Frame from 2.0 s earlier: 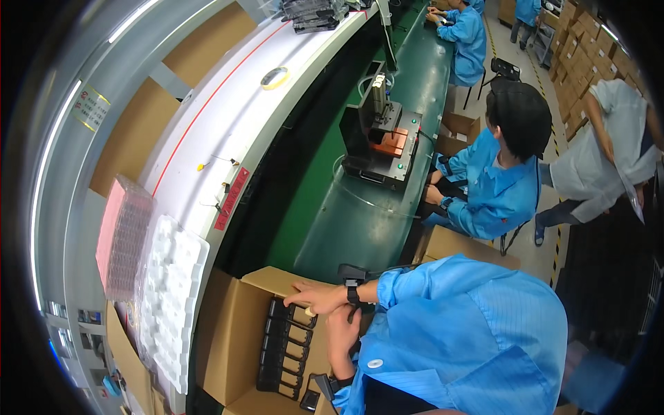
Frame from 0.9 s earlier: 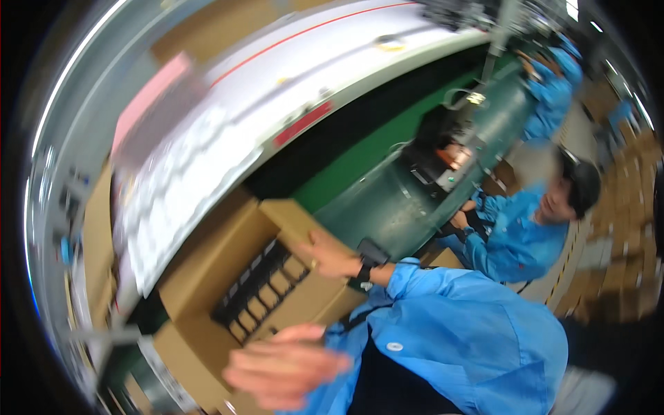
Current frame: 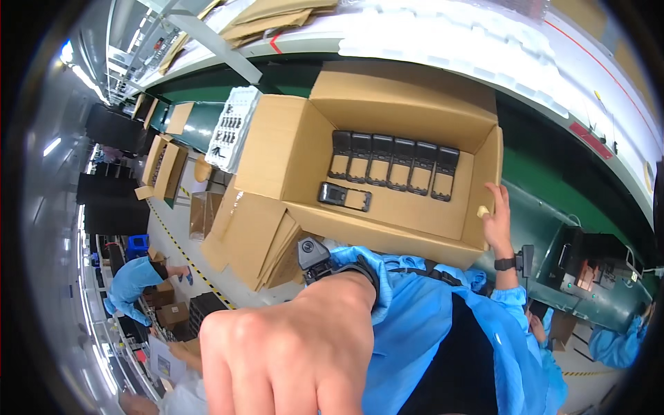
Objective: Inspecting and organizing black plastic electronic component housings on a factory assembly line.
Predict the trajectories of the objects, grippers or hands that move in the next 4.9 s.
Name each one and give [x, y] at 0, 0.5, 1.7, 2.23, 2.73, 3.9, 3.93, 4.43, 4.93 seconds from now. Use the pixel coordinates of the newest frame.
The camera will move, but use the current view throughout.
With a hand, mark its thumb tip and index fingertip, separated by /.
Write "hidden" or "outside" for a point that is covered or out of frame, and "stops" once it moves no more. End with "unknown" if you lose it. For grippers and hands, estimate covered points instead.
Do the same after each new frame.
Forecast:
left hand: outside outside [490, 196]/[488, 194] [498, 204]/[495, 202] [498, 202]/[494, 201] [499, 202]/[492, 202] [498, 202]/[492, 202] [492, 200]/[489, 199] [489, 200]/[487, 198]

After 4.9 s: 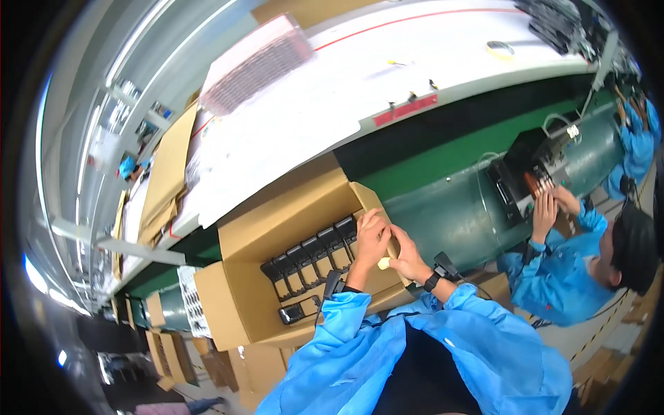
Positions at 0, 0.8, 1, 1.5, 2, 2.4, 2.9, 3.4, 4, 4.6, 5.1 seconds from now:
left hand: [389, 227]/[388, 227] [389, 227]/[387, 229] [397, 226]/[395, 226] [404, 222]/[401, 224] [413, 242]/[416, 245] [428, 240]/[427, 238] [429, 226]/[433, 220] [438, 228]/[435, 225] [405, 243]/[405, 243] stops
right hand: [386, 259]/[390, 225] [386, 262]/[389, 225] [393, 260]/[396, 224] [407, 255]/[415, 238] [407, 240]/[411, 235] [412, 242]/[416, 233] [436, 246]/[438, 235] [426, 242]/[428, 228] [401, 250]/[405, 238] [398, 249]/[401, 246] [391, 251]/[388, 235]

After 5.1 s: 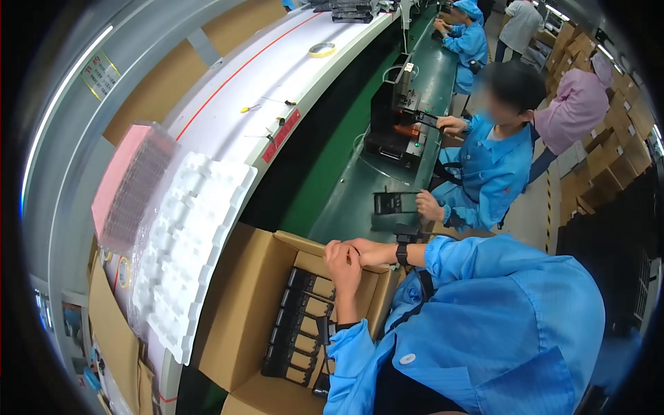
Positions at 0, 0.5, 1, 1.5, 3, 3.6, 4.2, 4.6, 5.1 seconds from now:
black plastic housing: [394, 203] [394, 203] [394, 203] [394, 203] [381, 238] [383, 243] [388, 255] [384, 262] [385, 263]
left hand: [352, 248]/[351, 249] [345, 250]/[343, 252] [334, 257]/[331, 257] [339, 251]/[335, 256] [384, 266]/[370, 233] [383, 267]/[370, 244] [388, 274]/[375, 255] [386, 279]/[372, 262] [388, 283]/[370, 264]
right hand: [349, 264]/[335, 255] [346, 269]/[327, 251] [336, 279]/[328, 251] [355, 264]/[348, 255] [406, 230]/[403, 213] [406, 238]/[405, 218] [411, 253]/[401, 235] [410, 258]/[400, 243] [406, 254]/[402, 236]

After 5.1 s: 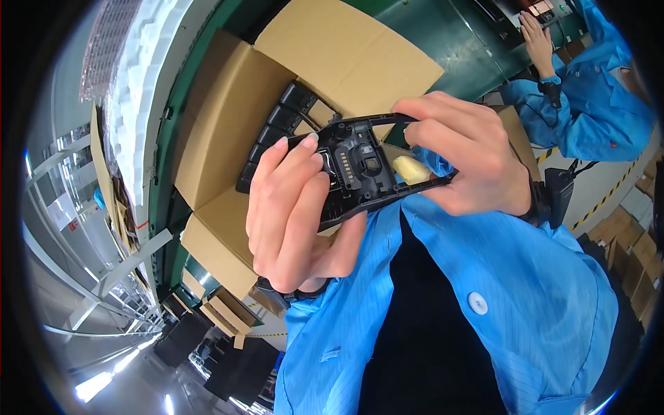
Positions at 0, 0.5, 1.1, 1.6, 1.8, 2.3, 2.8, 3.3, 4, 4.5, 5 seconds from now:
black plastic housing: [359, 168] [356, 163] [353, 167] [361, 184] [311, 155] [334, 164] [326, 171] stops
flat cardboard divider sheet: hidden hidden hidden hidden hidden hidden hidden hidden [299, 280] [317, 286] [264, 320]
left hand: [350, 198]/[323, 167] [350, 193]/[320, 165] [348, 186]/[321, 179] [352, 202]/[325, 214] [300, 182]/[281, 192] [322, 167]/[320, 170] [303, 182]/[296, 180] [239, 299]/[238, 298] [318, 250]/[312, 248] [295, 281]/[291, 281] [248, 344]/[249, 345]
right hand: [412, 164]/[419, 137] [413, 157]/[422, 132] [415, 159]/[421, 147] [423, 162]/[434, 153] [430, 150]/[416, 108] [458, 143]/[447, 122] [445, 164]/[437, 156] [446, 150]/[439, 141] [352, 196]/[341, 180] [342, 205]/[331, 192] [336, 214]/[324, 206]

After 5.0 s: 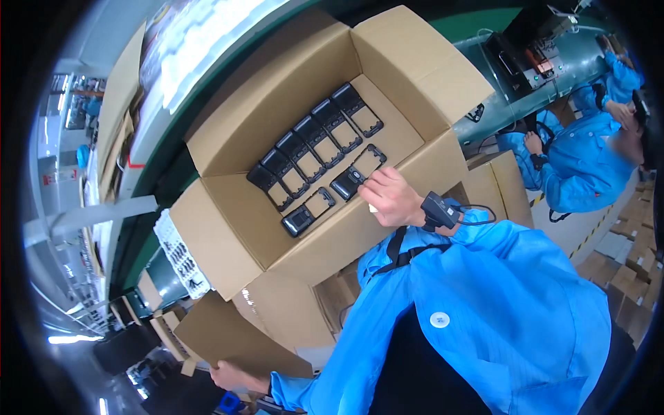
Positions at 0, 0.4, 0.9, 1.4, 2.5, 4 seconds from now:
flat cardboard divider sheet: [237, 340] [253, 194] [342, 138] [349, 144] [322, 137] [299, 135]
black plastic housing: [474, 112] [474, 112] [474, 112] hidden [481, 128] [272, 159]
left hand: [216, 363]/[216, 365] [278, 284]/[281, 293] [361, 208]/[367, 205] [350, 187]/[349, 187] [352, 166]/[348, 159] [278, 190]/[252, 157]
right hand: [374, 206]/[367, 194] [433, 150]/[431, 139] [485, 130]/[484, 122] [465, 114]/[465, 108] [477, 149]/[479, 152] [327, 198]/[329, 184]

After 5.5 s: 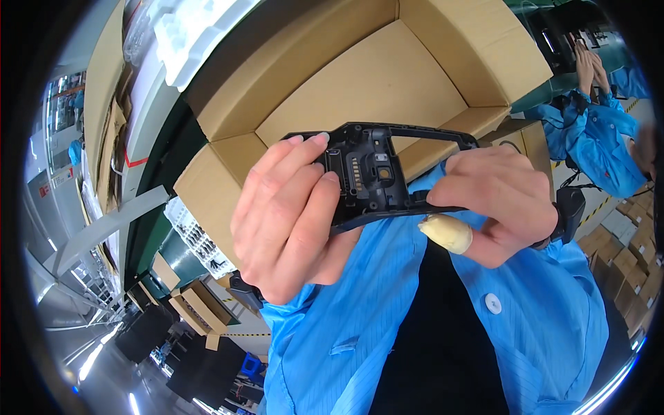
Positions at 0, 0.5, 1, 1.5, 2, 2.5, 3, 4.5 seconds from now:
black plastic housing: [380, 174] [384, 172] [383, 186] [292, 141] [289, 148] [281, 134] [273, 145] [308, 104]
left hand: [358, 191]/[331, 170] [358, 212]/[329, 166] [343, 213]/[320, 195] [280, 139]/[273, 126] [280, 126]/[273, 119] [312, 155]/[307, 159] [307, 166]/[303, 161] [411, 191]/[368, 143]
right hand: [428, 223]/[436, 194] [447, 200]/[444, 172] [435, 232]/[442, 207] [434, 126]/[430, 108] [451, 144]/[448, 132] [517, 87]/[521, 81] [534, 83]/[531, 84] [467, 199]/[464, 180]

